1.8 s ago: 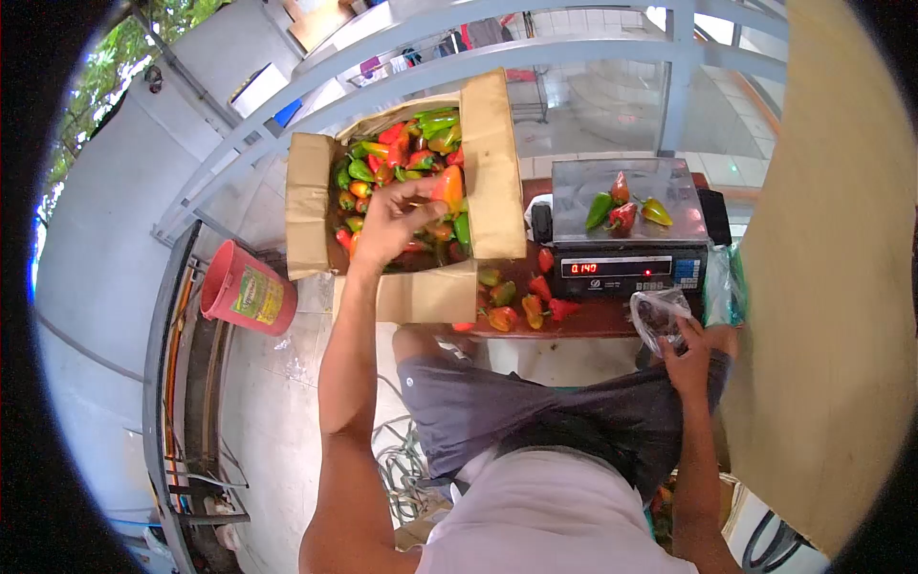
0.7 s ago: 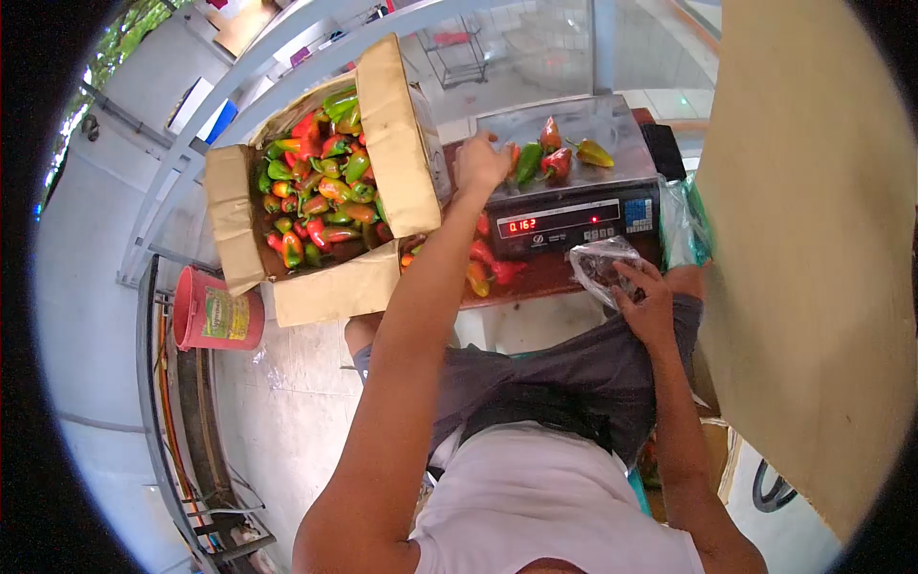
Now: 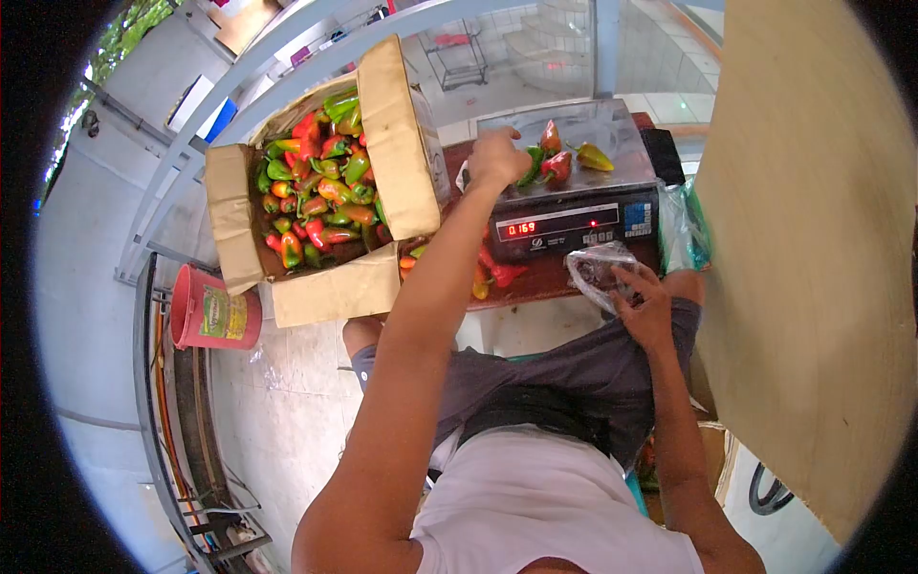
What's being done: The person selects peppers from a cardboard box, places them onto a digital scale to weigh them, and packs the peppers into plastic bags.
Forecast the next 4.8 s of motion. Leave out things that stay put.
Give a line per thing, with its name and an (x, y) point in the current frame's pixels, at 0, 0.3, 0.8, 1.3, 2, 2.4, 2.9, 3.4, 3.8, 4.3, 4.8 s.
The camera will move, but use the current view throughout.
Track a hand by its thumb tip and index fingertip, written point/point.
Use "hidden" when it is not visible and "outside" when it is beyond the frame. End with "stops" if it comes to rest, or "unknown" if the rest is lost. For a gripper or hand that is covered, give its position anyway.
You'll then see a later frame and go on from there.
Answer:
clear plastic bag: (602, 273) (594, 271) (598, 262) (604, 274) (598, 276) (596, 270) (593, 267) (591, 267) (585, 248) (597, 245) (601, 250)
long red-orange pepper: hidden hidden hidden (475, 254) (356, 218) (320, 208) stops
green pepper: (532, 165) (518, 157) (516, 135) (531, 166) (531, 166) (531, 166) (531, 166) (531, 179) (589, 178) (602, 251) (602, 262)
dark red pepper: (556, 168) (556, 168) (556, 168) (556, 168) (556, 168) (556, 168) (556, 168) (556, 168) (554, 176) (549, 188) (543, 205)
red-green tapered pepper: (551, 138) (551, 138) (551, 138) (551, 138) (551, 138) (551, 138) (551, 138) (551, 138) (551, 138) (548, 133) (575, 178)
brownish-orange pepper: hidden hidden hidden hidden (335, 209) (513, 166) (514, 174) (519, 185) hidden hidden hidden
left hand: (525, 159)/(511, 138) (519, 169)/(501, 152) (527, 154)/(504, 152) (479, 279)/(475, 232) (336, 231)/(317, 220) (524, 177)/(503, 180) (512, 155)/(487, 155) (535, 154)/(511, 149) (589, 194)/(580, 174) (572, 183)/(569, 168) (557, 188)/(580, 165)
right hand: (615, 297)/(617, 269) (609, 296)/(619, 262) (612, 286)/(624, 251) (617, 298)/(628, 264) (619, 297)/(627, 265) (614, 290)/(614, 269) (611, 285)/(614, 261) (608, 289)/(612, 260) (603, 269)/(612, 232) (605, 275)/(612, 226) (615, 280)/(628, 233)

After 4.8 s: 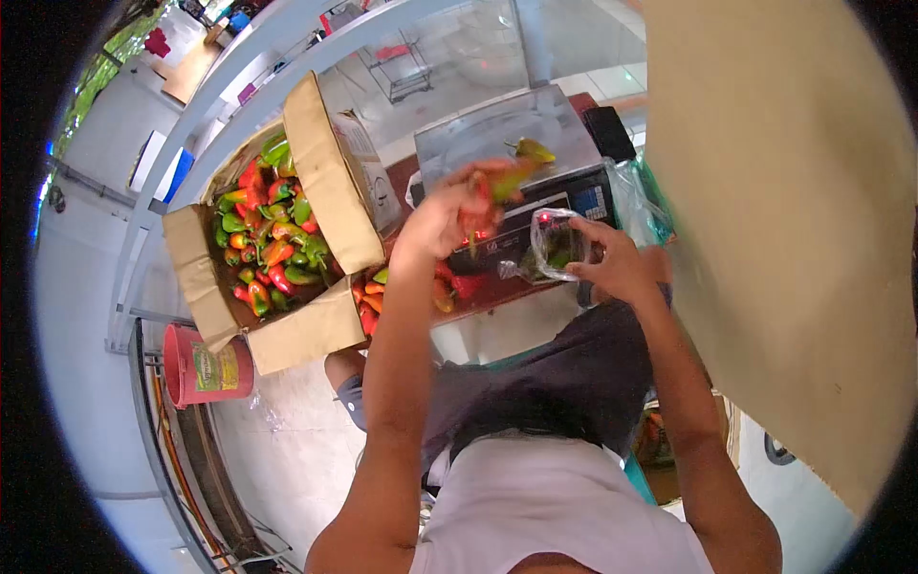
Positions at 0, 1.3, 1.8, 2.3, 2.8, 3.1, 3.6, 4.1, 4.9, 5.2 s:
clear plastic bag: (552, 245) (541, 244) (540, 246) (537, 253) (550, 238) (550, 252) (559, 255) (537, 286) (426, 375) (483, 447)
dark red pepper: (478, 215) (543, 236) hidden hidden hidden hidden hidden hidden hidden hidden
yellow-green pepper: (534, 151) (534, 151) (534, 151) (534, 151) (522, 139) (533, 197) hidden hidden hidden hidden
left hand: (485, 197)/(509, 166) (535, 246)/(529, 203) (514, 254)/(531, 233) (502, 275)/(508, 268) (518, 156)/(519, 122) (512, 221)/(504, 185) (549, 253)/(547, 230) (564, 269)/(556, 237) (494, 523)/(509, 497) (456, 473)/(444, 460)
right hand: (572, 273)/(577, 223) (542, 262)/(540, 208) (548, 237)/(540, 187) (566, 245)/(537, 220) (565, 239)/(555, 184) (557, 250)/(545, 192) (567, 261)/(565, 201) (561, 270)/(556, 200) (511, 491)/(501, 482) (510, 470)/(509, 461)

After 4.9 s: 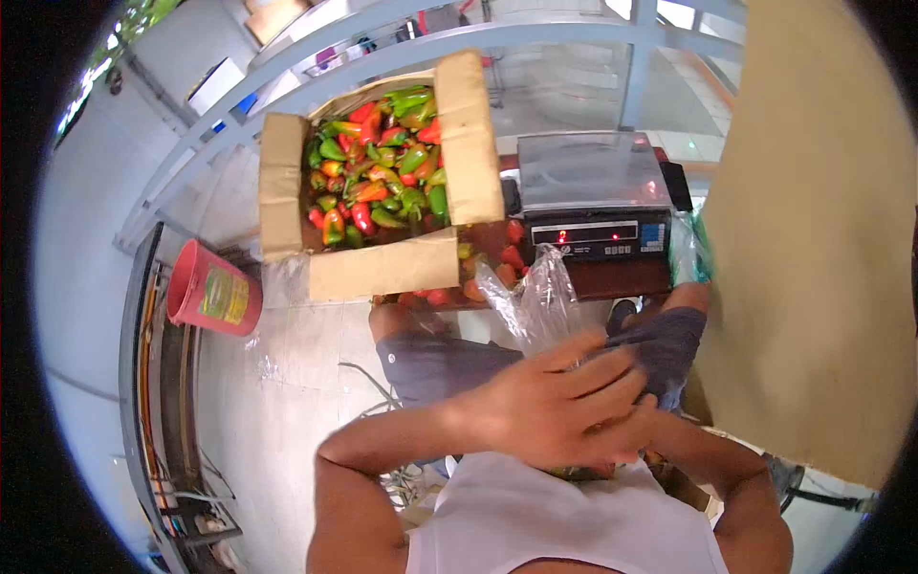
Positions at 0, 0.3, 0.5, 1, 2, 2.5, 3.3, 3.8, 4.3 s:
clear plastic bag: (545, 309) (593, 371) (649, 250) (606, 230) (583, 399) (575, 334) (578, 329) (625, 348) (676, 485)
left hand: (611, 426)/(637, 391) (557, 398)/(556, 379) (614, 413)/(630, 396) (622, 367)/(613, 358) (563, 339)/(569, 329) (563, 313)/(562, 308) (598, 367)/(599, 348) (629, 357)/(630, 293) (552, 366)/(553, 337)
right hand: (567, 449)/(553, 443) (609, 396)/(610, 387) (652, 314)/(661, 317) (637, 283)/(636, 278) (585, 340)/(557, 263) (580, 302)/(578, 296) (601, 370)/(597, 360) (672, 345)/(669, 331) (702, 460)/(672, 466)

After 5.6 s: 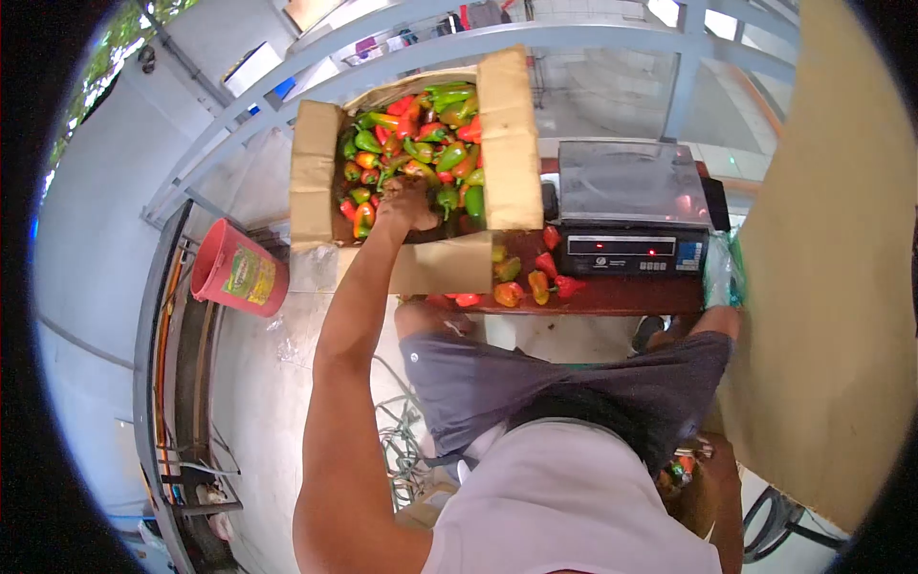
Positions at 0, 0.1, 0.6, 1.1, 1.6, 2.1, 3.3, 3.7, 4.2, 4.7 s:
long red-orange pepper: hidden hidden hidden (605, 193) hidden hidden (588, 182) stops
olive green pepper: hidden hidden hidden (644, 128) (633, 170) stops
left hand: (434, 219)/(421, 182) (432, 216)/(420, 182) (417, 206)/(395, 194) (673, 156)/(655, 142) (646, 190)/(635, 161) (643, 204)/(640, 161) (501, 183)/(512, 169) (443, 203)/(448, 179) (610, 198)/(619, 173) (615, 255)/(620, 232)
right hand: (696, 451)/(706, 431) (705, 442)/(712, 423) (724, 288)/(723, 286) (712, 278)/(720, 277) (710, 277)/(709, 277) (711, 269)/(711, 267) (717, 286)/(723, 285) (721, 284)/(730, 284) (717, 276)/(717, 279) (731, 279)/(732, 281)

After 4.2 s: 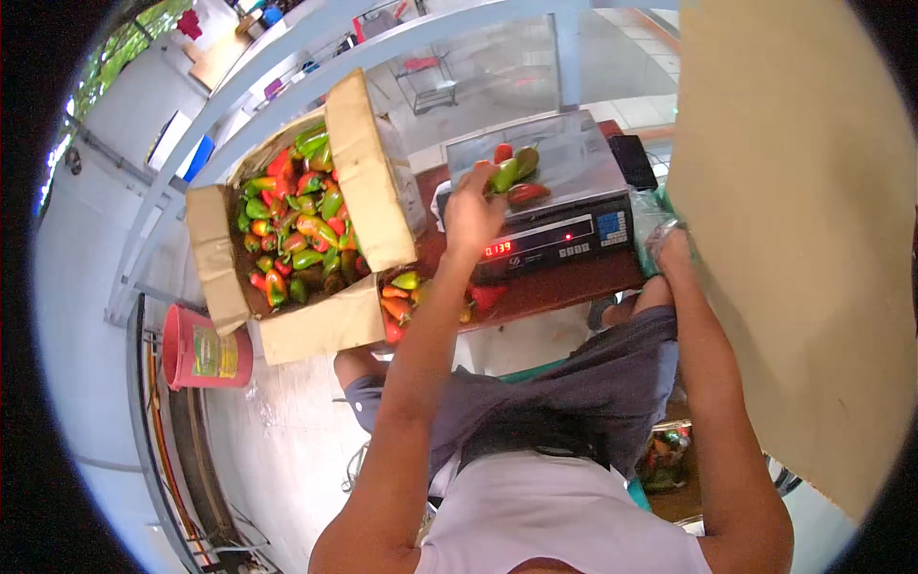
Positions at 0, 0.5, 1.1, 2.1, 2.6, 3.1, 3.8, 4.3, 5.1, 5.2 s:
clear plastic bag: (656, 230) (657, 230) (643, 265) (511, 366) (520, 352) (528, 366) (527, 357) (519, 357) (496, 342) (488, 359)
left hand: (495, 198)/(496, 169) (513, 259)/(511, 235) (624, 292)/(622, 272) (446, 368)/(452, 362) (439, 366)/(437, 360) (498, 377)/(495, 388) (487, 381)/(483, 393) (472, 368)/(472, 351) (487, 375)/(479, 373) (502, 366)/(487, 371)
right hand: (653, 237)/(655, 240) (665, 242)/(667, 243) (664, 278)/(664, 277) (584, 307)/(566, 322) (599, 302)/(572, 312) (586, 315)/(565, 325) (581, 322)/(569, 326) (586, 329)/(572, 333) (559, 341)/(563, 326) (515, 384)/(520, 371)

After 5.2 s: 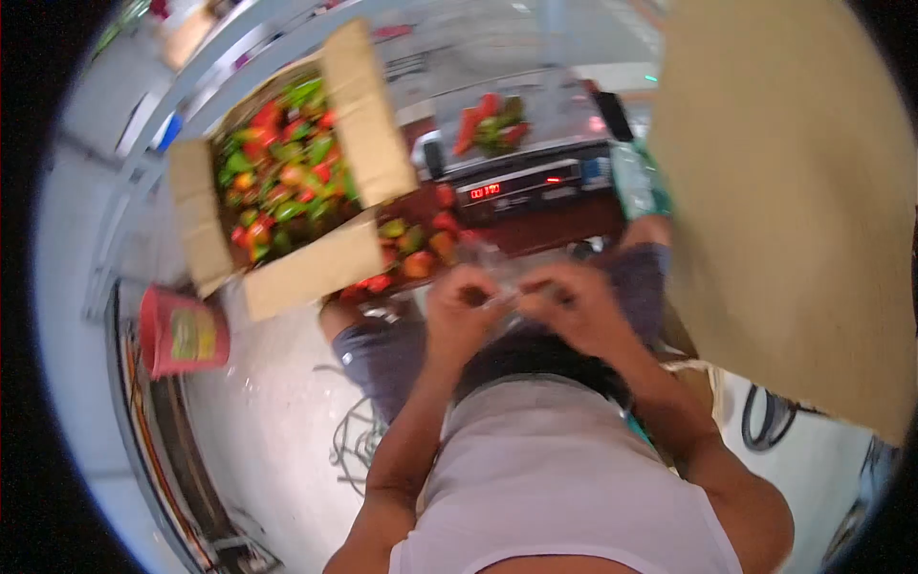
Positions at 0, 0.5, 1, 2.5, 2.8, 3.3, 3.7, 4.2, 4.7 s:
long red-orange pepper: (466, 131) (466, 131) (466, 131) (560, 141) (571, 203) (529, 170) (571, 179) (559, 186) (566, 166)
bright green pepper: (488, 132) (488, 132) (488, 132) (568, 191) (551, 243) (534, 204) (560, 222) (566, 219) (562, 199)
clear plastic bag: (495, 280) (485, 284) (495, 273) (560, 216) (573, 207) (562, 197) (576, 194) (557, 189) (561, 191)
left hand: (507, 289)/(494, 293) (509, 307)/(482, 313) (484, 283)/(473, 276) (568, 204)/(569, 169) (545, 253)/(562, 230) (538, 213)/(537, 189) (555, 233)/(570, 207) (564, 233)/(562, 196) (536, 222)/(540, 192)
right hand: (527, 299)/(528, 289) (508, 280)/(518, 299) (520, 262)/(535, 260) (566, 233)/(563, 193) (578, 240)/(570, 196) (568, 226)/(568, 176) (583, 226)/(573, 176) (579, 198)/(565, 168) (583, 196)/(563, 162)

